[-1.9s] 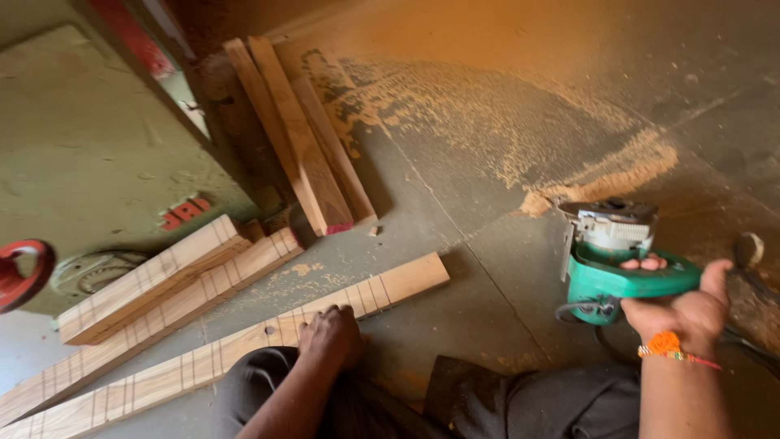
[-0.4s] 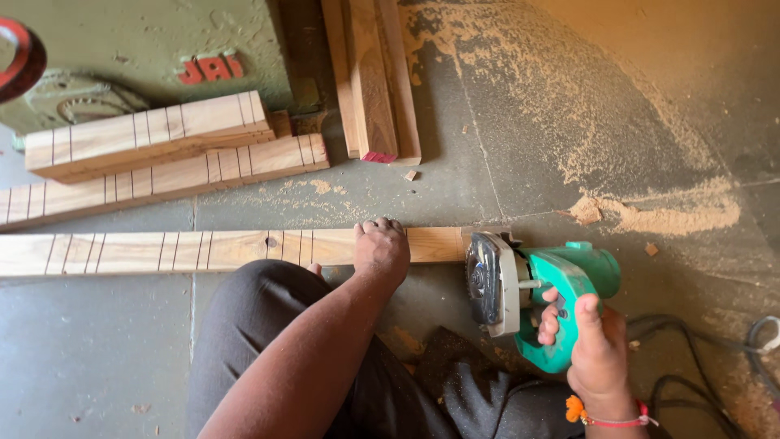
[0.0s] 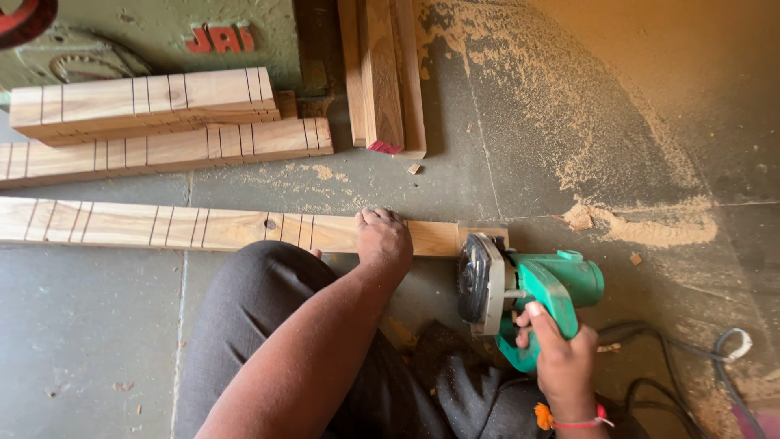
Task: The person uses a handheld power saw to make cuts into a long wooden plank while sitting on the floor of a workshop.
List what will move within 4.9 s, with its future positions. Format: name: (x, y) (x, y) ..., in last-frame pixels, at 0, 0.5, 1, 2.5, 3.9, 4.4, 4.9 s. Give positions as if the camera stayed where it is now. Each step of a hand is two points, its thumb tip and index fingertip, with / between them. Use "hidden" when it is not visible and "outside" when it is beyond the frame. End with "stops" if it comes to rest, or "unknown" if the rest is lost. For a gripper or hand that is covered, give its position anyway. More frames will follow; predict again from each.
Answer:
green handheld power saw: (526, 290) (532, 293) (529, 287) (531, 257) (537, 281) (532, 258) (528, 215)
left hand: (396, 238)/(384, 212) (398, 242)/(387, 218) (397, 244)/(387, 220) (397, 257)/(389, 229) (391, 251)/(387, 228) (389, 253)/(385, 228) (390, 250)/(387, 220)
right hand: (534, 309)/(525, 315) (535, 310)/(526, 324) (534, 301)/(525, 313) (532, 265)/(525, 272) (546, 297)/(540, 310) (540, 267)/(535, 278) (540, 213)/(534, 218)

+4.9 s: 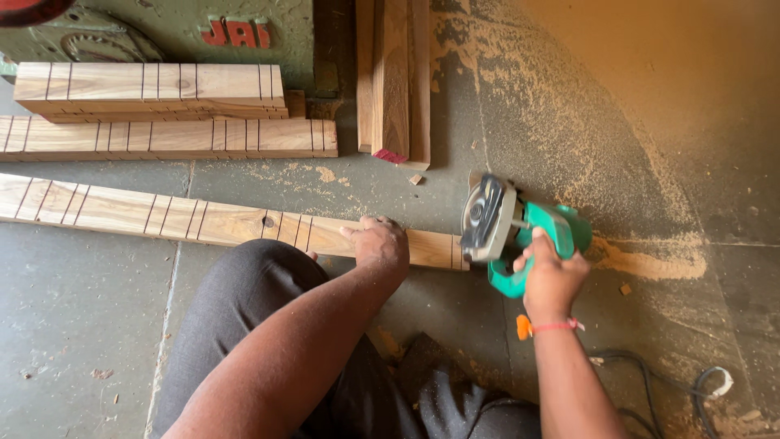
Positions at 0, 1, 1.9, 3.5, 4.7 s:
green handheld power saw: (522, 232) (582, 335) (582, 335) (582, 335) (547, 310)
long pale plank with dark cut lines: (227, 224) (196, 274) outside hidden hidden
long brown plank with a red end: (392, 55) (392, 55) (392, 55) (464, 4) (484, 108)
left hand: (387, 256)/(385, 227) (388, 257)/(381, 228) (160, 187)/(134, 209) (430, 157)/(406, 145) (414, 261)/(395, 219)
right hand: (538, 232)/(533, 236) (606, 336)/(594, 337) (613, 356)/(602, 351) (657, 367)/(646, 349) (612, 369)/(610, 352)

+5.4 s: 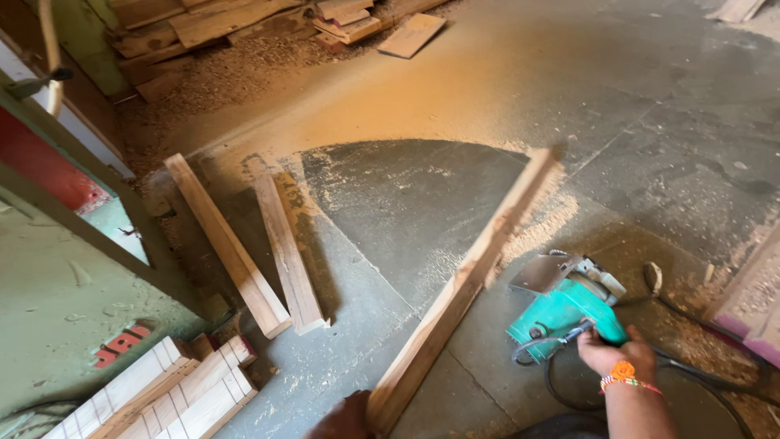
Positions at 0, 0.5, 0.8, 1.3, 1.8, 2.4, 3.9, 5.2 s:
green handheld power saw: (567, 305) (575, 308) (578, 309) (577, 307) (577, 307) (576, 309) (595, 318) (604, 304)
long brown plank with a red end: (466, 283) (477, 281) (473, 277) (470, 274) (471, 272) (468, 275) (318, 408) outside
left hand: (367, 418)/(360, 384) (343, 396)/(335, 374) (339, 396)/(327, 359) (350, 397)/(327, 362) (349, 394)/(327, 359) (344, 400)/(322, 370) (334, 394)/(323, 369) (337, 402)/(331, 382)
right hand: (631, 326)/(613, 312) (633, 331)/(622, 316) (626, 326)/(623, 314) (625, 324)/(623, 314) (624, 324)/(621, 313) (625, 327)/(621, 315) (641, 343)/(628, 330) (660, 322)/(646, 308)

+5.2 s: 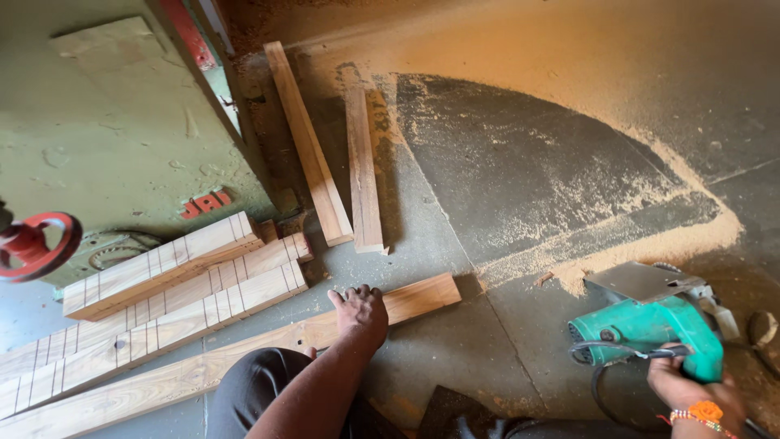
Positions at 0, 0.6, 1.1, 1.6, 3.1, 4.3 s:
green handheld power saw: (652, 320) (641, 295) (636, 312) (622, 320) (500, 339) (498, 333)
long brown plank with a red end: (250, 357) (222, 372) (222, 372) (228, 368) (242, 373) (243, 374)
left hand: (374, 316)/(371, 296) (406, 407)/(388, 358) (397, 392)/(387, 356) (375, 339)/(362, 299) (392, 345)/(372, 309) (391, 353)/(373, 314)
right hand: (721, 358)/(714, 340) (680, 298)/(686, 304) (685, 322)/(676, 311) (686, 329)/(673, 328) (516, 347)/(516, 358) (514, 339)/(513, 347)

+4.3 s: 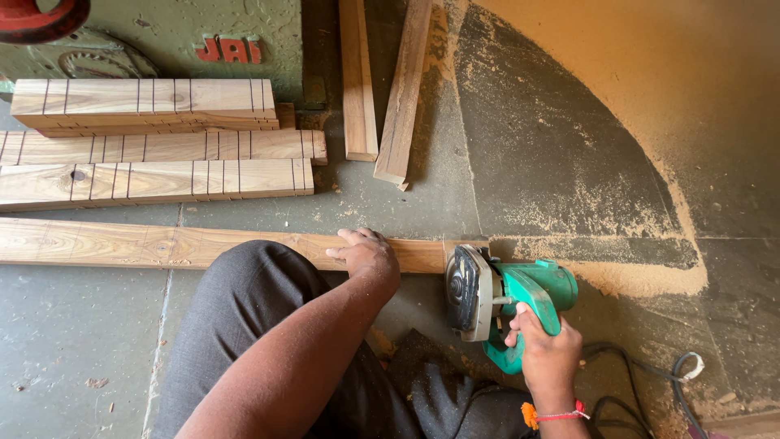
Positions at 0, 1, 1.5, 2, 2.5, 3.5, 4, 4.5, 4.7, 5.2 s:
green handheld power saw: (507, 299) (504, 284) (503, 270) (500, 245) (504, 249) (511, 269) (510, 232) (563, 274) (548, 294) (534, 308)
long brown plank with a red end: (210, 248) (210, 249) (210, 249) (210, 249) (208, 249) (214, 249) (216, 251) (215, 248) (246, 249) (247, 248)
left hand: (377, 281)/(369, 237) (378, 286)/(369, 240) (379, 287)/(370, 242) (379, 281)/(371, 242) (376, 287)/(373, 243) (374, 292)/(371, 239) (379, 291)/(371, 241) (369, 277)/(366, 237) (394, 273)/(399, 238) (385, 278)/(384, 247)
right hand: (523, 309)/(516, 315) (518, 290)/(513, 296) (517, 274)/(512, 278) (515, 247)/(510, 249) (530, 251)/(526, 255) (528, 274)/(523, 279) (526, 233)/(522, 237) (595, 281)/(589, 280) (582, 300)/(572, 301) (558, 315)/(550, 318)

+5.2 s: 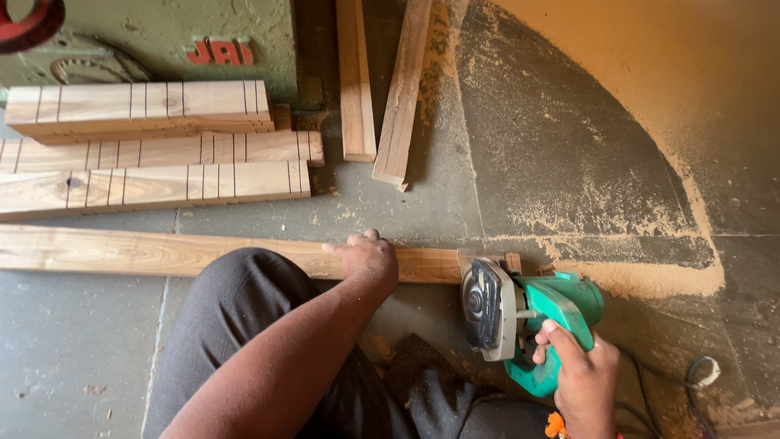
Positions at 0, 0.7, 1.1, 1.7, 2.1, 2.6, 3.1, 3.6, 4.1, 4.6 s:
green handheld power saw: (529, 317) (526, 316) (523, 313) (522, 307) (521, 298) (520, 287) (519, 266) (517, 249) (510, 312) (505, 268)
right hand: (553, 325)/(545, 327) (548, 327)/(541, 333) (544, 325)/(537, 330) (542, 318)/(537, 319) (539, 309)/(535, 309) (538, 295)/(534, 297) (535, 269)/(530, 272) (540, 255)/(537, 257) (528, 324)/(520, 330) (520, 274)/(515, 277)

